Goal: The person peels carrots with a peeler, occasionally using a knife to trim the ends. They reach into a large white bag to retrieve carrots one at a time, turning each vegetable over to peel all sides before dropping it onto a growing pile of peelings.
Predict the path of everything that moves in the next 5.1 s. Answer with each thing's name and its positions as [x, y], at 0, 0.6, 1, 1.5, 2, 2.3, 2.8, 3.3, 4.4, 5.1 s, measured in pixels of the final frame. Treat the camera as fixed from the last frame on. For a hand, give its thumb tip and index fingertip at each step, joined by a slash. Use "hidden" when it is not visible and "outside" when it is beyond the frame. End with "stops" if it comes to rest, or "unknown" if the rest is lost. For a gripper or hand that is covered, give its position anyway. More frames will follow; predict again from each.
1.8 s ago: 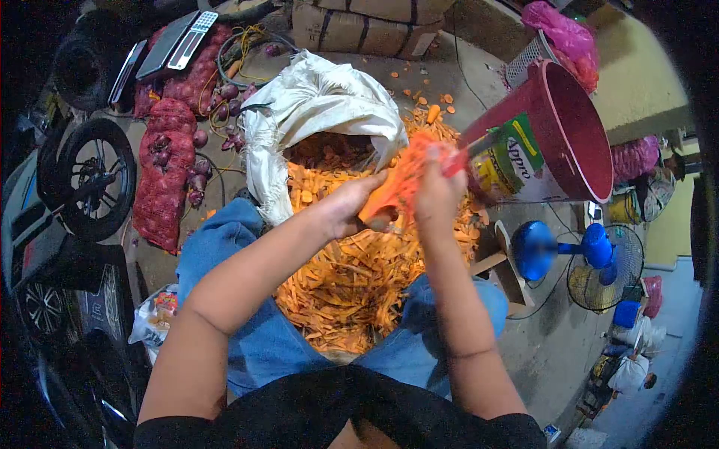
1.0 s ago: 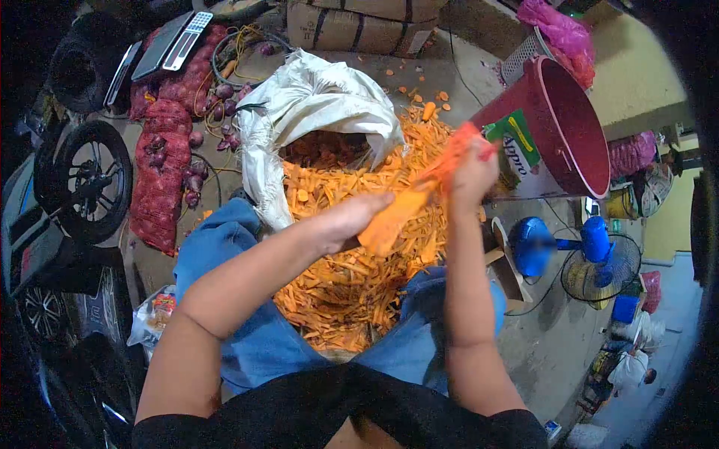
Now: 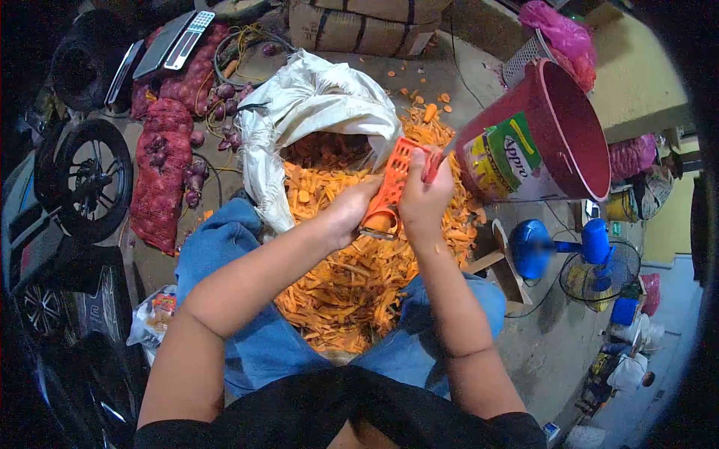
orange plastic peeler: [393, 184] [397, 183] [473, 156] [484, 162] [438, 153] [420, 163] [397, 174] [445, 149] [433, 160] [478, 153]
red-handled knife: [442, 156] [449, 157] [517, 158] [520, 161] [469, 133] [473, 137] [447, 148] [492, 138] [485, 147] [519, 153]
thick tapered carrot: [380, 213] [383, 211] [394, 204] [411, 246] [371, 183] [374, 180] [380, 201] [375, 187] [377, 183] [380, 208]
left hand: [383, 175]/[403, 186] [385, 177]/[405, 190] [387, 186]/[402, 201] [404, 216]/[414, 232] [362, 164]/[378, 180] [366, 162]/[385, 176] [375, 169]/[397, 179] [371, 168]/[386, 179] [371, 161]/[393, 173] [380, 184]/[395, 205]
right hand: [417, 152]/[415, 158] [427, 150]/[421, 154] [497, 148]/[487, 154] [506, 150]/[501, 157] [452, 133]/[454, 127] [436, 134]/[429, 140] [420, 149]/[420, 150] [465, 134]/[463, 134] [455, 140]/[449, 144] [501, 146]/[495, 152]

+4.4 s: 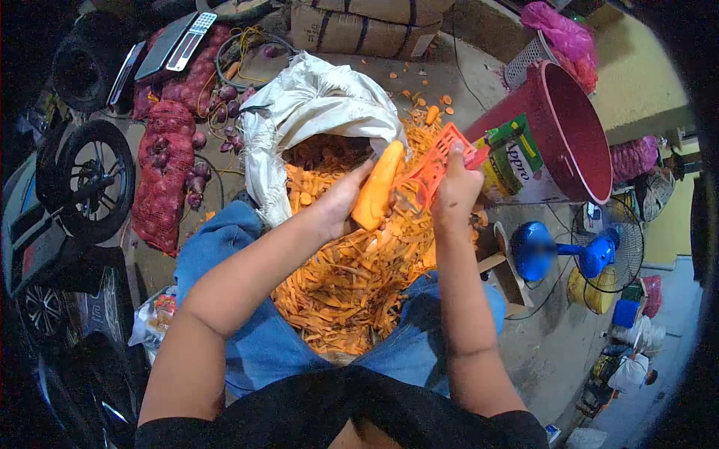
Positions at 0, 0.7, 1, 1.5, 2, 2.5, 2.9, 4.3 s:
orange plastic peeler: [435, 164] [479, 156] [421, 165] [427, 167] [408, 173] [410, 174] [427, 163] [433, 178]
red-handled knife: [486, 150] [521, 156] [472, 146] [474, 146] [458, 147] [457, 144] [473, 151] [463, 141]
thick tapered carrot: [379, 186] [382, 211] [373, 194] [368, 176] [367, 175] [368, 176] [364, 177] [358, 163]
left hand: [373, 164]/[395, 176] [382, 187]/[397, 208] [367, 173]/[386, 188] [365, 154]/[383, 170] [359, 151]/[383, 166] [358, 155]/[382, 169] [356, 154]/[380, 168] [346, 143]/[373, 154]
right hand: [457, 144]/[451, 147] [503, 149]/[496, 155] [443, 143]/[437, 147] [450, 141]/[444, 140] [433, 142]/[429, 144] [433, 142]/[431, 143] [450, 144]/[448, 145] [445, 145]/[448, 151]

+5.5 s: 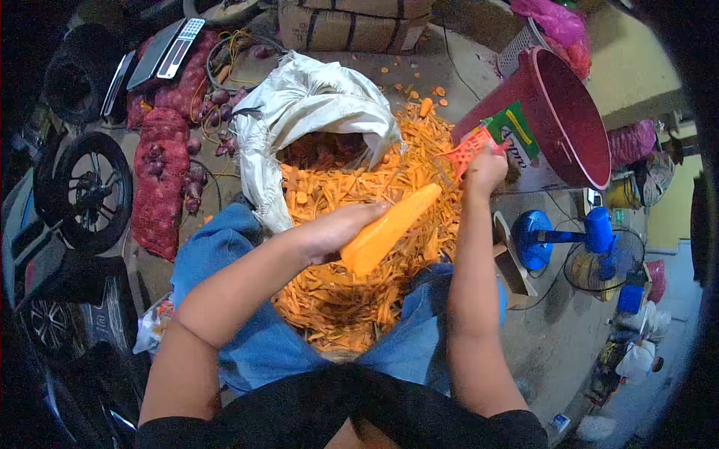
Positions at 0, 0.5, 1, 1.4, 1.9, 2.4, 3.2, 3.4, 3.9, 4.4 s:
orange plastic peeler: [470, 149] [408, 231] [396, 227] [384, 225] [368, 206] [396, 194] [384, 210] [389, 220] [463, 202] [524, 188]
red-handled knife: [507, 144] [414, 178] [401, 180] [384, 191] [398, 149] [428, 144] [385, 178] [388, 194] [392, 184] [574, 169]
thick tapered carrot: [389, 230] [352, 169] [356, 178] [337, 151] [356, 158] [379, 172] [357, 161] [362, 175] [379, 225] [343, 247]
left hand: [386, 205]/[396, 219] [356, 193]/[340, 175] [366, 190]/[352, 179] [355, 149]/[353, 148] [356, 159]/[358, 145] [357, 196]/[357, 190] [365, 189]/[368, 165] [368, 202]/[375, 180] [377, 254]/[388, 225] [328, 250]/[330, 241]
right hand: [488, 140]/[487, 149] [409, 199]/[403, 197] [394, 196]/[398, 204] [382, 213]/[388, 214] [369, 160]/[362, 155] [407, 147]/[401, 149] [387, 187]/[388, 172] [383, 191]/[392, 181] [382, 192]/[387, 198] [543, 162]/[535, 158]

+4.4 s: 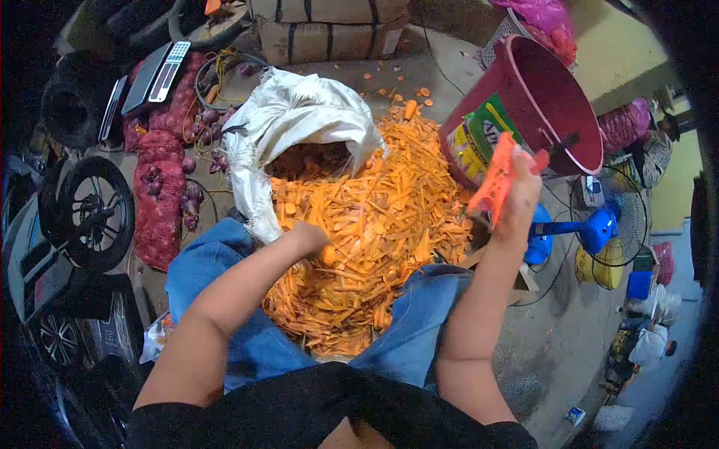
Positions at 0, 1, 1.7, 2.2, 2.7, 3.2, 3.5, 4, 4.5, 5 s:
orange plastic peeler: [495, 180] [504, 176] [429, 150] [433, 141] [444, 156] [457, 169] [430, 169] [370, 171] [416, 162] [411, 158]
red-handled knife: [548, 154] [549, 161] [461, 121] [462, 116] [478, 130] [504, 145] [468, 142] [417, 142] [466, 142] [462, 140]
long blemished carrot: hidden hidden hidden hidden hidden [319, 100] [313, 176] [346, 189] stops
left hand: [312, 257]/[314, 249] [295, 174]/[293, 176] [341, 155]/[338, 149] [336, 153]/[334, 145] unknown
right hand: [513, 150]/[505, 148] [523, 150]/[514, 147] [442, 121]/[441, 128] [445, 117]/[444, 123] [457, 130]/[455, 134] [478, 143]/[473, 147] [447, 141]/[443, 148] [391, 140]/[383, 154] [441, 134]/[433, 145] [436, 132]/[430, 144]

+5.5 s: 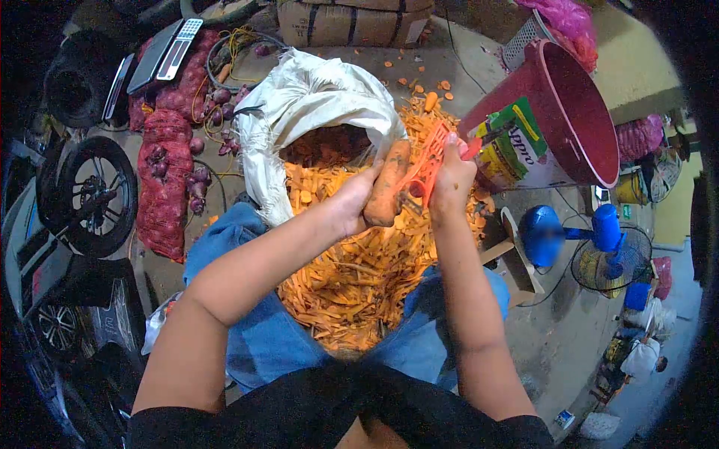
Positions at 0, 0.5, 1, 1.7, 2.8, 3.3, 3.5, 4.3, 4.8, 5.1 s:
orange plastic peeler: [426, 166] [461, 154] [391, 177] [392, 174] [411, 162] [481, 150] [394, 174] [467, 150] [413, 164] [463, 150]
red-handled knife: [480, 143] [506, 144] [444, 149] [449, 143] [474, 140] [530, 153] [452, 148] [509, 145] [465, 141] [518, 143]
long blemished carrot: [389, 183] [410, 232] [382, 202] [381, 195] [381, 175] [388, 198] [376, 194] [395, 210] [384, 207] [385, 197]
left hand: [382, 161]/[406, 171] [410, 204]/[423, 221] [375, 163]/[397, 171] [378, 163]/[401, 171] [377, 154]/[399, 168] [384, 179]/[401, 198] [378, 162]/[400, 174] [391, 187]/[403, 207] [380, 173]/[400, 187] [381, 179]/[398, 193]
right hand: [449, 136]/[439, 144] [488, 135]/[480, 145] [422, 142]/[415, 149] [427, 138]/[419, 150] [444, 133]/[432, 137] [503, 138]/[493, 138] [425, 141]/[422, 148] [490, 138]/[482, 142] [447, 137]/[442, 140] [485, 135]/[476, 136]

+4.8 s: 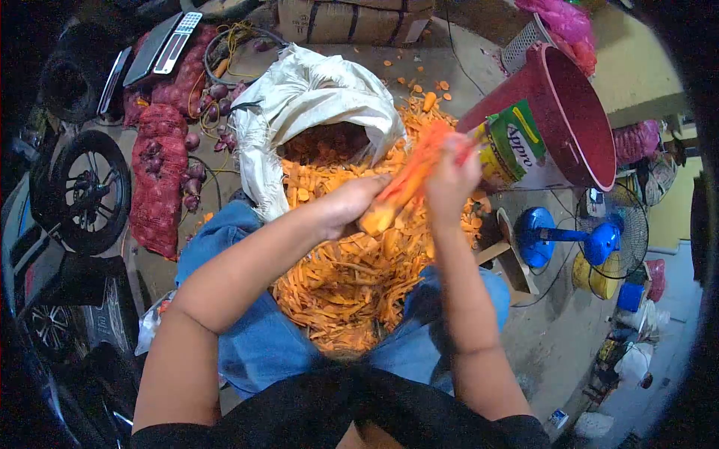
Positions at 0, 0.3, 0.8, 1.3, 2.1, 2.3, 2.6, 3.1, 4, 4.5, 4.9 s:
orange plastic peeler: [419, 163] [468, 150] [484, 149] [489, 153] [411, 168] [407, 169] [460, 153] [477, 150] [434, 154] [380, 180] [457, 153]
red-handled knife: [472, 141] [523, 145] [531, 149] [534, 154] [477, 144] [462, 142] [516, 141] [525, 145] [484, 140] [431, 155] [516, 141]
long blemished carrot: [389, 205] [390, 195] [401, 210] [405, 213] [383, 191] [382, 199] [390, 191] [395, 199] [387, 210] [368, 212] [384, 192]
left hand: [386, 171]/[405, 186] [386, 177]/[403, 192] [401, 190]/[410, 213] [402, 193]/[414, 211] [388, 165]/[405, 182] [394, 164]/[411, 171] [386, 169]/[404, 186] [396, 177]/[407, 180] [391, 185]/[406, 199] [383, 167]/[400, 179] [387, 175]/[402, 189]
right hand: [455, 137]/[449, 139] [491, 136]/[481, 137] [505, 141]/[495, 141] [511, 141]/[503, 144] [443, 139]/[438, 144] [447, 136]/[441, 142] [487, 130]/[479, 132] [502, 135]/[491, 139] [465, 132]/[459, 136] [414, 146]/[411, 149] [490, 133]/[480, 135]

